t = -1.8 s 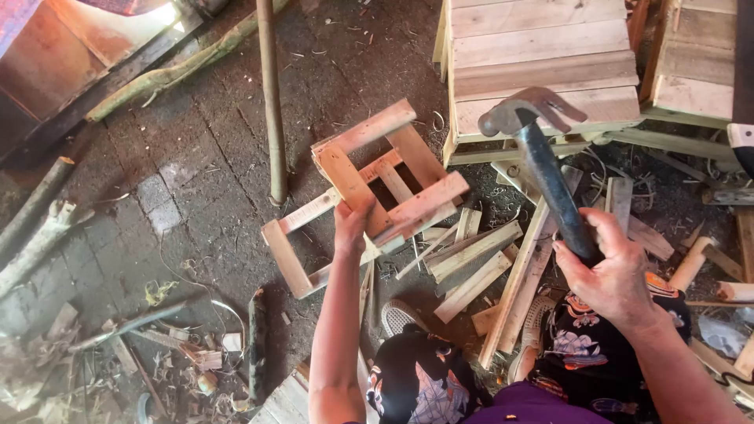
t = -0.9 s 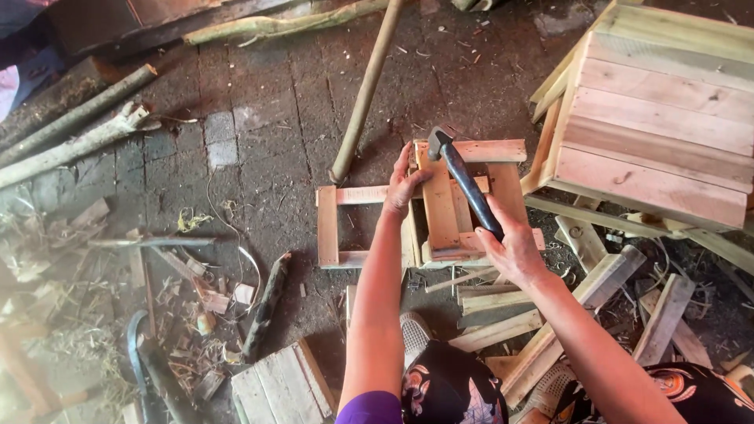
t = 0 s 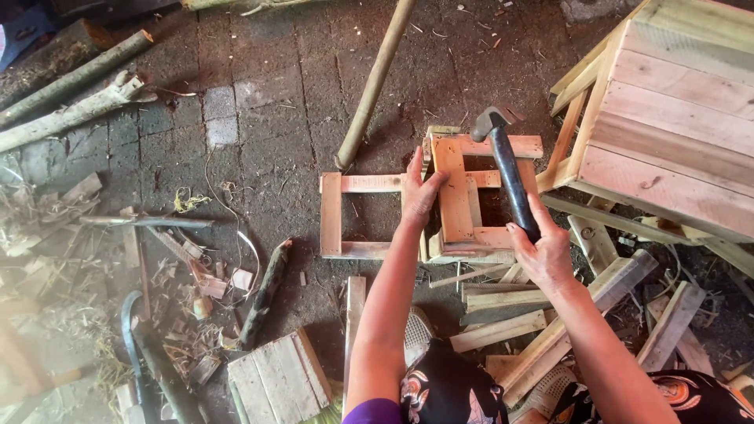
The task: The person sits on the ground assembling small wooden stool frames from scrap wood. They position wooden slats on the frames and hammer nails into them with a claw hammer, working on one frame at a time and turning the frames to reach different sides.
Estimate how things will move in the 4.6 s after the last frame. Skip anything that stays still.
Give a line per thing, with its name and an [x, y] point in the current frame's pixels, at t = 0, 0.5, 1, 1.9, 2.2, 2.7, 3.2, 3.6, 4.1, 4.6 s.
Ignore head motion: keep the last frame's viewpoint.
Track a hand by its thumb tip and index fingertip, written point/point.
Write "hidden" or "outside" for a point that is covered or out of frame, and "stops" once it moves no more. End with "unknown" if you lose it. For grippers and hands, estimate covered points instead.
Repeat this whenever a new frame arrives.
claw hammer with dark handle: [507, 168] [514, 161] [644, 164] [624, 199] stops
left hand: [449, 172]/[418, 147] [451, 174]/[419, 151] [450, 174]/[415, 157] [453, 177]/[441, 156] [456, 179]/[432, 156] [417, 154]/[414, 140] stops
right hand: [509, 226]/[523, 196] [512, 220]/[526, 189] [611, 205]/[639, 178] [564, 170]/[558, 174] [480, 162]/[464, 125] [478, 155]/[464, 134] [483, 158]/[464, 130] [482, 155]/[463, 129] [476, 156]/[457, 131] [482, 156]/[460, 128]

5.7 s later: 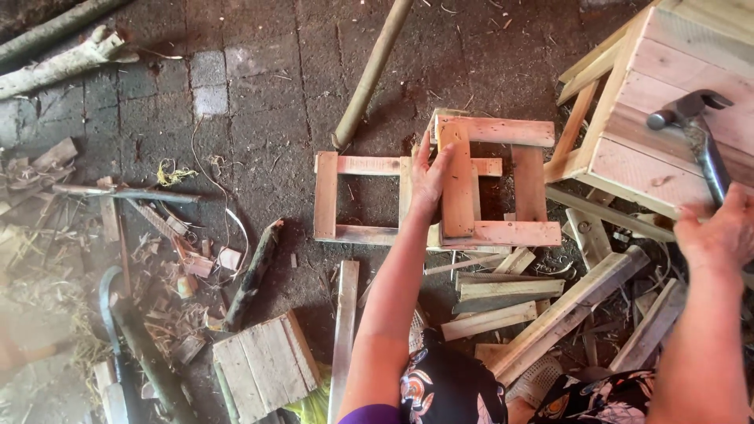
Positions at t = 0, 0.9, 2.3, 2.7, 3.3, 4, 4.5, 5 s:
claw hammer with dark handle: [707, 155] [522, 160] [490, 138] [525, 120] [488, 124] [481, 144] [464, 145] [467, 138]
right hand: [685, 210]/[736, 186] [524, 199]/[530, 188] [495, 180]/[507, 146] [519, 162]/[541, 129] [494, 166]/[498, 134] [492, 178]/[499, 144] [478, 175]/[487, 143] [485, 175]/[490, 138]

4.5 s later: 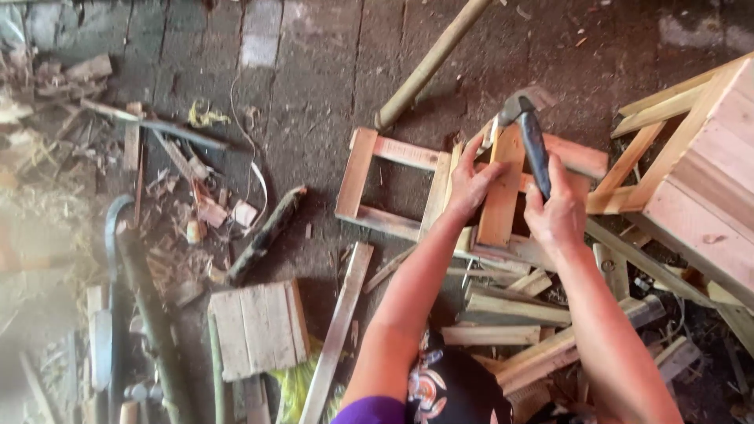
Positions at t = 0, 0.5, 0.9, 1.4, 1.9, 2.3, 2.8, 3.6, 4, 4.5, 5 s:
claw hammer with dark handle: [534, 147] [539, 141] [540, 149] [570, 143] [628, 208] [715, 292] [717, 325] [669, 311] [724, 343] outside [711, 339]
pale wide wooden slat: [520, 307] [520, 307] [520, 307] [520, 307] [520, 307] [520, 307] [520, 307] [520, 307] [520, 307] [536, 304] [485, 315]
left hand: [507, 160]/[483, 130] [513, 157]/[489, 127] [508, 154]/[486, 125] [505, 156]/[486, 126] [503, 158]/[476, 128] [414, 232]/[405, 231] [409, 233]/[400, 224] [354, 300]/[337, 286] [483, 317]/[494, 290] [502, 303]/[492, 305] [445, 327]/[450, 317]
right hand: [532, 182]/[551, 150] [539, 183]/[556, 146] [541, 191]/[566, 160] [553, 187]/[569, 161] [596, 236]/[618, 208] [671, 306]/[691, 302] [685, 325]/[707, 308] [639, 329]/[654, 315] [683, 357]/[707, 341] [720, 378]/[749, 358] [672, 354]/[691, 343]

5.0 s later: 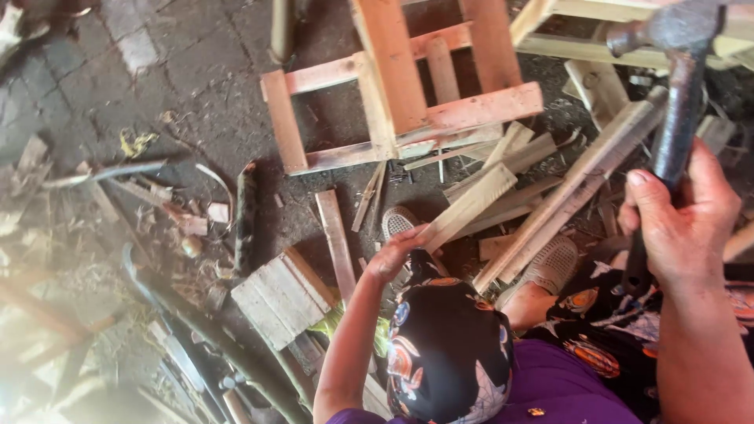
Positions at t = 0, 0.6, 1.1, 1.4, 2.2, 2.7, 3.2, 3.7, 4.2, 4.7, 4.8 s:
claw hammer with dark handle: [675, 130] [636, 133] [626, 133] [629, 125] [616, 128] [645, 137] [641, 140] [639, 138] [604, 155] [604, 145] [601, 145]
pale wide wooden slat: [464, 210] [321, 189] [324, 164] [324, 164] [320, 163] [423, 206] [460, 185] stops
dark grey wooden slat: [501, 168] [501, 168] [507, 171] [472, 198] [502, 196] stops
short pinkish wooden slat: [507, 207] [507, 207] [507, 207] [507, 207] [507, 207] [507, 207] [501, 215] [483, 206] [324, 171] [326, 122] [325, 120]
left hand: [426, 239]/[434, 226] [353, 230]/[352, 215] [470, 195]/[466, 182] [432, 225]/[434, 217] [322, 169]/[324, 154] [415, 217]/[418, 200] [471, 232]/[488, 222] [441, 217]/[460, 209] [308, 156]/[309, 155] [318, 117]/[312, 97] [336, 132]/[313, 106]
right hand: [634, 168]/[654, 145] [603, 170]/[622, 133] [598, 170]/[614, 134] [598, 170]/[616, 140] [590, 164]/[605, 138] [610, 166]/[632, 129] [608, 174]/[631, 130] [607, 172]/[624, 140] [591, 167]/[591, 195] [584, 164]/[585, 190] [583, 163]/[584, 189]

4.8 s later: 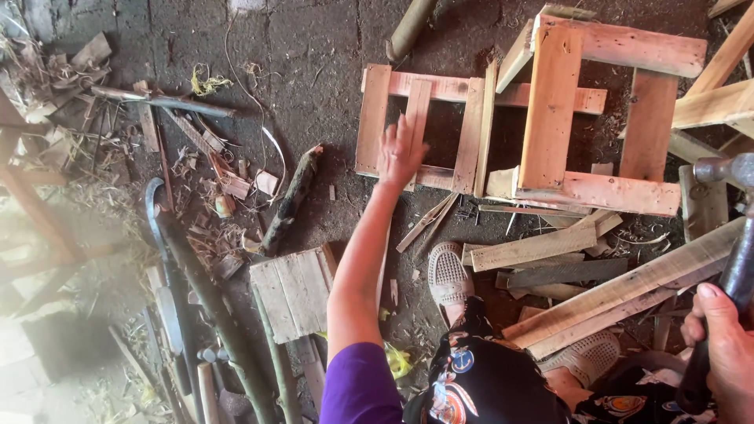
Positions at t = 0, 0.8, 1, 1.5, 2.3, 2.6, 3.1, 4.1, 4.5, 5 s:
claw hammer with dark handle: [737, 277] [715, 273] [715, 273] [713, 280] [499, 238] [468, 220] [442, 217] [472, 203] stops
short pinkish wooden slat: [413, 132] [408, 119] [406, 122] [407, 124] [394, 121] [368, 184] [380, 205] [371, 163] [419, 124] [413, 130]
left hand: [420, 148]/[410, 115] [425, 144]/[397, 114] [425, 145]/[397, 115] [401, 133]/[384, 116] [406, 144]/[396, 129] [391, 178]/[391, 178] [395, 205]/[387, 194] [388, 173]/[370, 159] [426, 130]/[422, 113] [421, 133]/[420, 122]
right hand: [707, 287]/[697, 313] [691, 285]/[684, 310] [689, 285]/[681, 311] [686, 296]/[693, 278] [505, 275]/[510, 247] [480, 253]/[480, 228] [456, 248]/[456, 219] [476, 235]/[484, 211] stops

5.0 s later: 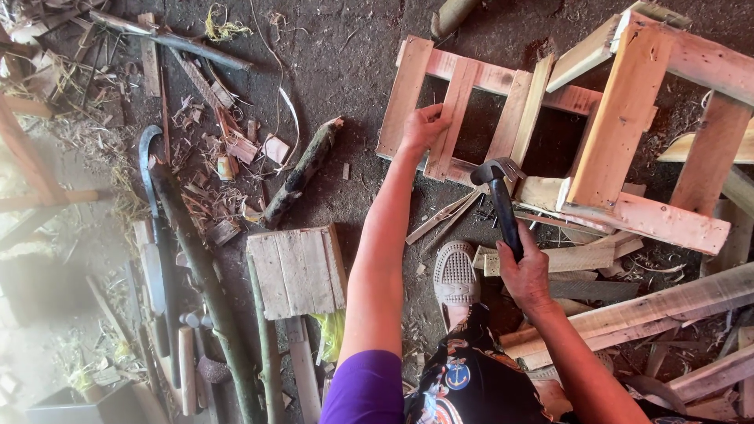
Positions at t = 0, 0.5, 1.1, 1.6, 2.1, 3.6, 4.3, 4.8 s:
claw hammer with dark handle: [503, 210] [502, 209] [477, 202] [478, 194] [477, 194] [488, 199] [504, 225] [530, 252]
left hand: [456, 122]/[456, 110] [451, 119]/[444, 104] [445, 128]/[441, 123] [443, 126]/[441, 122] [434, 154]/[430, 148] [449, 144]/[440, 122] [457, 144]/[436, 116] [469, 215]/[468, 211]
right hand: [501, 244]/[514, 220] [499, 241]/[512, 217] [480, 234]/[487, 207] [482, 226]/[488, 198] [481, 222]/[488, 195] [492, 230]/[500, 203] [510, 257]/[520, 230] [533, 283]/[543, 257]

